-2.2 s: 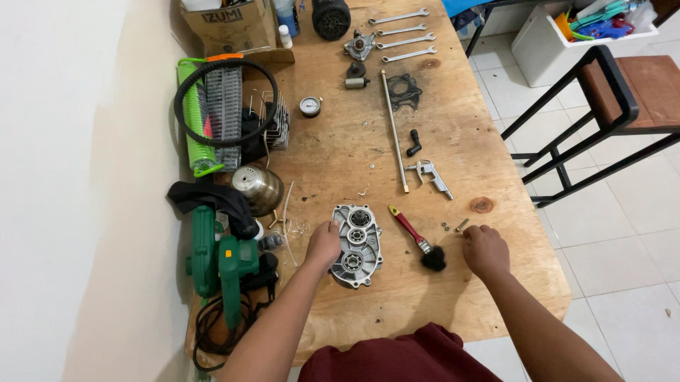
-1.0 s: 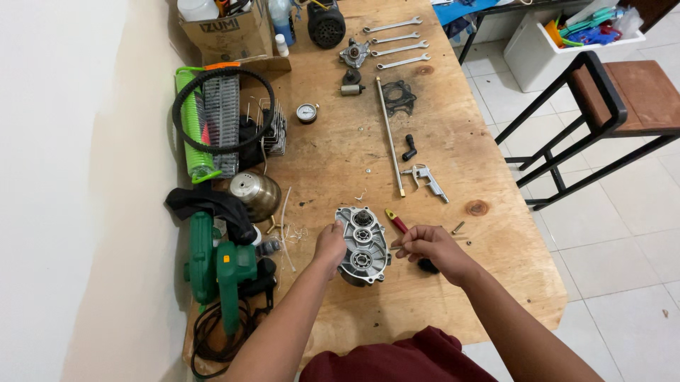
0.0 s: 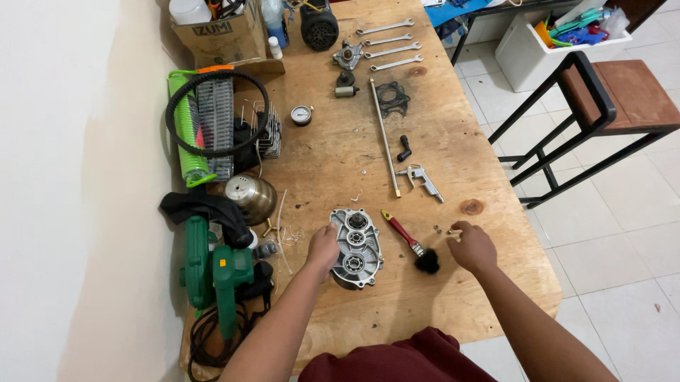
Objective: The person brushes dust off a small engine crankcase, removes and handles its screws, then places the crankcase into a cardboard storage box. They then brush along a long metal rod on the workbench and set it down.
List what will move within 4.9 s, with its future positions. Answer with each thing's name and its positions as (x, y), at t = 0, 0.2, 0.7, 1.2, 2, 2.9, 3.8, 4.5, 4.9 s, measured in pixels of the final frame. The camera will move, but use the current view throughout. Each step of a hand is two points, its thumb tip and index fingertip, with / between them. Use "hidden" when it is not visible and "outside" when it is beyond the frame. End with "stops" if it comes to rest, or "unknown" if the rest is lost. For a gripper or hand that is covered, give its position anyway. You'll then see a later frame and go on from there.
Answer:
aluminium engine crankcase: (356, 248) (355, 249) (354, 250) (354, 257) (354, 262) (342, 255) (350, 255) (336, 246) (330, 253)
steel bolt: (453, 230) (452, 228) (428, 216) (335, 234) (329, 235) hidden hidden hidden hidden
left hand: (332, 223)/(341, 233) (331, 225)/(338, 234) (330, 224)/(339, 231) (315, 218)/(341, 229) (315, 218)/(339, 228) (301, 218)/(333, 230) (376, 252)/(335, 217) (355, 249)/(317, 211) (333, 230)/(327, 228)
right hand: (446, 239)/(453, 228) (453, 241)/(451, 226) (432, 225)/(433, 219) (346, 239)/(339, 233) (334, 233)/(333, 232) (333, 256)/(316, 236) (368, 233)/(361, 247) (439, 226)/(443, 224) (463, 242)/(464, 237)

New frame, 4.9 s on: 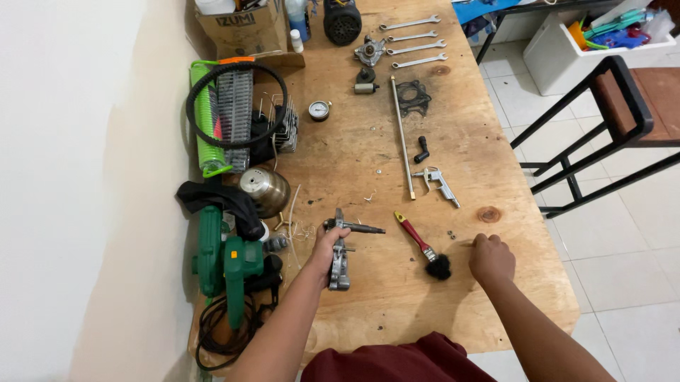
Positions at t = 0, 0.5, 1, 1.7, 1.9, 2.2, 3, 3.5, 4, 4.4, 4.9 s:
aluminium engine crankcase: (340, 251) (334, 252) (344, 252) (349, 226) (349, 229) (350, 229) (352, 236) (354, 237) (357, 240) stops
left hand: (345, 229)/(339, 226) (317, 218)/(340, 229) (332, 212)/(348, 228) (332, 187)/(350, 203) (334, 187)/(357, 201) (333, 187)/(354, 201) (336, 195)/(356, 209) (340, 196)/(360, 210) (343, 198)/(365, 213) (344, 197)/(365, 215) (344, 199)/(363, 218)
right hand: (477, 250)/(478, 245) (433, 231)/(434, 225) (354, 219)/(351, 213) (357, 189)/(356, 189) (358, 186)/(358, 201) (365, 191)/(360, 196) (371, 210)/(361, 199) (373, 211)/(362, 198) (376, 204)/(363, 199) (379, 203)/(366, 204) (371, 213)/(366, 204)

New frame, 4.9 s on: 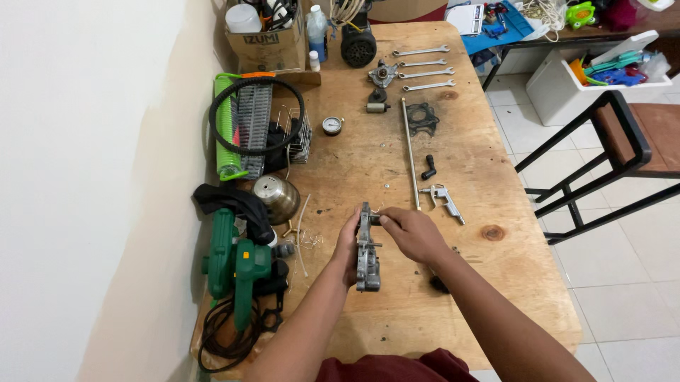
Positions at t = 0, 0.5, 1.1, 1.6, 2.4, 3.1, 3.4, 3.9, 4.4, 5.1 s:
aluminium engine crankcase: (367, 249) (367, 252) (373, 245) (371, 240) (378, 226) (378, 234) (382, 238) (392, 250) (391, 247) (393, 244)
left hand: (357, 207)/(373, 226) (358, 209)/(376, 227) (361, 201)/(379, 216) (358, 198)/(370, 211) (395, 219)/(361, 193) (397, 264)/(398, 239) (398, 255)/(395, 234) (392, 236)/(388, 238) (403, 242)/(393, 229) (399, 222)/(385, 214)
right hand: (383, 220)/(378, 211) (382, 220)/(378, 212) (375, 209)/(379, 207) (371, 206)/(372, 206) (389, 214)/(388, 207) (397, 230)/(390, 236) (398, 230)/(389, 237) (471, 232)/(469, 232) (459, 255)/(465, 254) (407, 222)/(405, 227)

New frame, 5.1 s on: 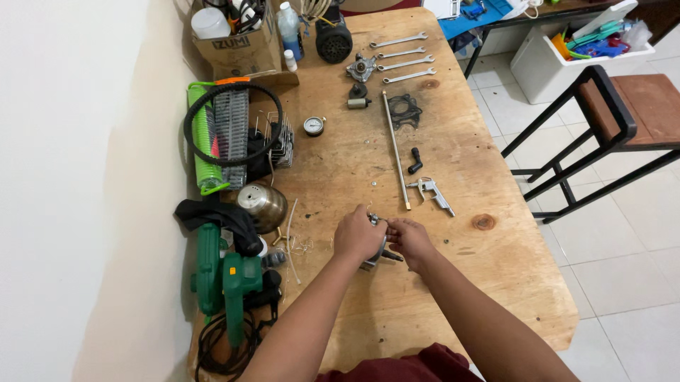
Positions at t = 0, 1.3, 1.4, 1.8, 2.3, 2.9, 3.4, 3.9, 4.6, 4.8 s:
right hand: (390, 219)/(388, 225) (390, 214)/(383, 228) (387, 211)/(384, 226) (389, 214)/(386, 228) (396, 225)/(387, 229) (386, 240)/(382, 230) (395, 230)/(395, 211) (393, 228)/(389, 208) (396, 227)/(386, 207) (395, 231)/(381, 211)

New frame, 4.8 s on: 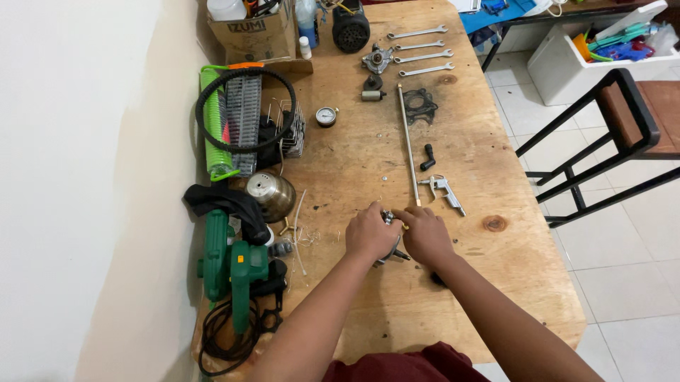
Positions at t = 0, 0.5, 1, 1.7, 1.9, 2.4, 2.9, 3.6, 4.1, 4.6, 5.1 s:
aluminium engine crankcase: (389, 242) (388, 243) (388, 243) (384, 245) (384, 245) (383, 244) (383, 245) (378, 238) (377, 236) (375, 235) (369, 233)
left hand: (397, 223)/(381, 217) (395, 222)/(380, 216) (395, 224)/(384, 217) (397, 228)/(384, 221) (395, 230)/(383, 223) (392, 226)/(381, 220) (396, 229)/(381, 222) (389, 219)/(374, 212) (388, 210)/(368, 209) (394, 227)/(373, 221) (379, 258)/(363, 248)
right hand: (409, 232)/(396, 211) (409, 232)/(397, 215) (404, 227)/(395, 215) (411, 238)/(396, 223) (407, 230)/(396, 219) (403, 226)/(397, 215) (402, 234)/(394, 221) (451, 246)/(451, 243) (424, 236)/(423, 222) (389, 249)/(387, 235) (382, 244)/(378, 219)

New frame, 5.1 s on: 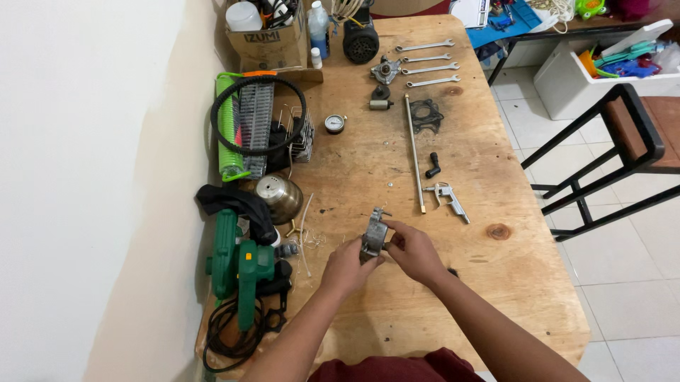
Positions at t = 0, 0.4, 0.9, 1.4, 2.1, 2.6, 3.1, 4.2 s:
aluminium engine crankcase: (374, 235) (373, 214) (374, 206) stops
left hand: (384, 259)/(368, 249) (384, 231)/(370, 226) (388, 210)/(371, 215) (385, 211)/(371, 215) (389, 215)/(375, 219) stops
right hand: (387, 245)/(383, 221) (393, 248)/(394, 235) (391, 232)/(392, 229) (388, 230)/(388, 226) (388, 230)/(388, 225) (390, 229)/(388, 227) (391, 231)/(386, 230) (399, 231)/(390, 237)

